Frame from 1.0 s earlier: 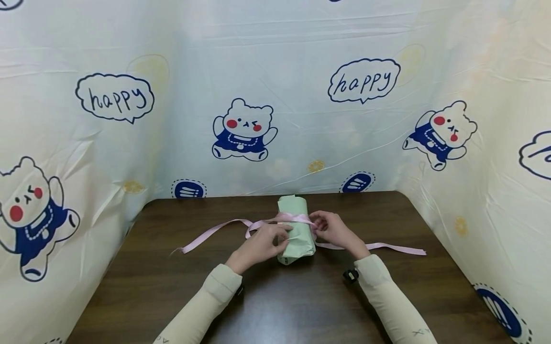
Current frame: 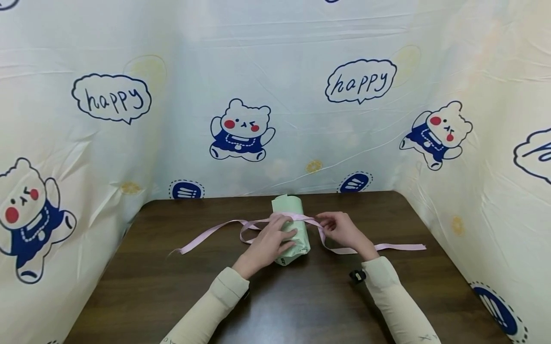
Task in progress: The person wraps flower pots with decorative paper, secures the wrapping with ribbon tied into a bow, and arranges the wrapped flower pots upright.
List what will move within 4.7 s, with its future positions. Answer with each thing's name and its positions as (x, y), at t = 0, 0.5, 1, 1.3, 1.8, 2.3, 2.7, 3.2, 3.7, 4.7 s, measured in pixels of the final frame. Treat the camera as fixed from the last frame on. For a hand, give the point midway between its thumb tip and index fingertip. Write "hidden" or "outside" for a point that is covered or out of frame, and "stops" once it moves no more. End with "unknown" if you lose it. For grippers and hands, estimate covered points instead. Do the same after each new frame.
right hand: (312, 226) (316, 209) (297, 207) (294, 213) (300, 216) (300, 222) (303, 220) (317, 213) (323, 225) (365, 214)

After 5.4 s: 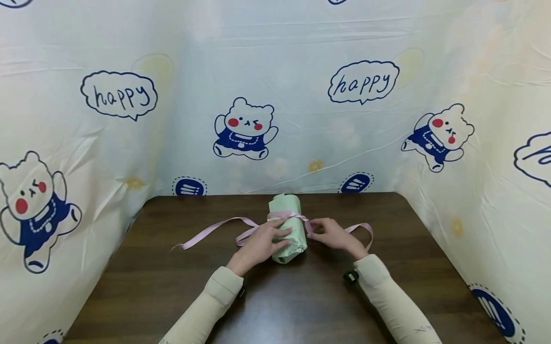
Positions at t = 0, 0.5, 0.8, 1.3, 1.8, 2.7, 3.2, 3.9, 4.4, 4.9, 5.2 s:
left hand: (284, 237) (283, 237) (284, 237) (279, 234) (272, 232) (253, 225) (246, 228) (245, 230) (244, 234) (239, 238) (241, 234)
right hand: (301, 231) (302, 242) (308, 247) (313, 227) (309, 212) (313, 220) (316, 226) (311, 231) stops

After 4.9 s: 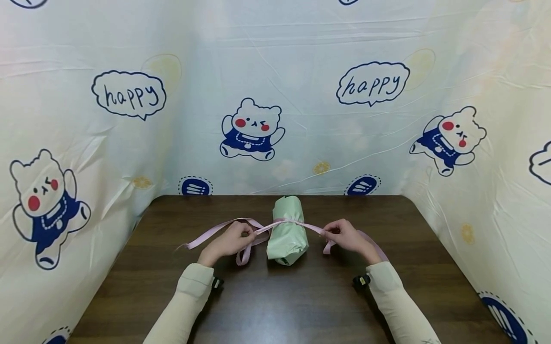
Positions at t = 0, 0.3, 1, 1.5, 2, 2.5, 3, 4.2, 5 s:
pink ribbon: (288, 222) (289, 222) (289, 220) (288, 219) (290, 218) (287, 208) (283, 211) stops
left hand: (245, 239) (247, 235) (261, 196) (272, 197) (276, 202) (279, 201) (277, 205) (277, 216) (273, 213)
right hand: (314, 236) (317, 237) (313, 237) (310, 232) (294, 208) (276, 198) (275, 219) (279, 215) (280, 215)

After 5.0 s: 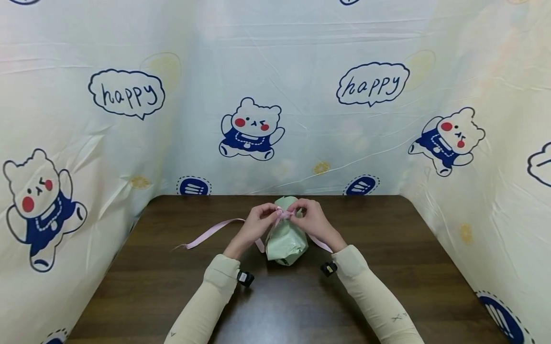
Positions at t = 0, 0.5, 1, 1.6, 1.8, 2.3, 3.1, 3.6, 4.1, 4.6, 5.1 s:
left hand: (273, 213) (269, 205) (270, 205) (262, 207) (257, 207) (244, 209) (234, 231) (235, 235) (256, 224) (274, 232) (275, 241)
right hand: (280, 215) (287, 210) (292, 212) (297, 214) (300, 213) (307, 222) (318, 234) (319, 237) (302, 224) (295, 234) (294, 234)

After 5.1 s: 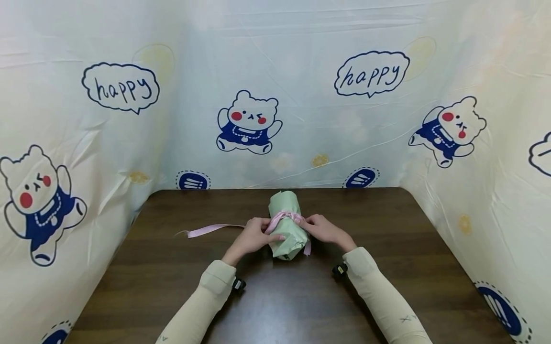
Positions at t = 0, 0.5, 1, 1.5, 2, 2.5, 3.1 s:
flower pot wrapped in green paper: (288, 225) (286, 226) (288, 211) (287, 205) (285, 210) stops
pink ribbon: (286, 215) (284, 215) (287, 210) (286, 220) (284, 227) stops
left hand: (273, 235) (270, 239) (275, 219) (268, 214) (272, 218) stops
right hand: (293, 229) (292, 229) (289, 219) (287, 213) (285, 217) (284, 223) (286, 222)

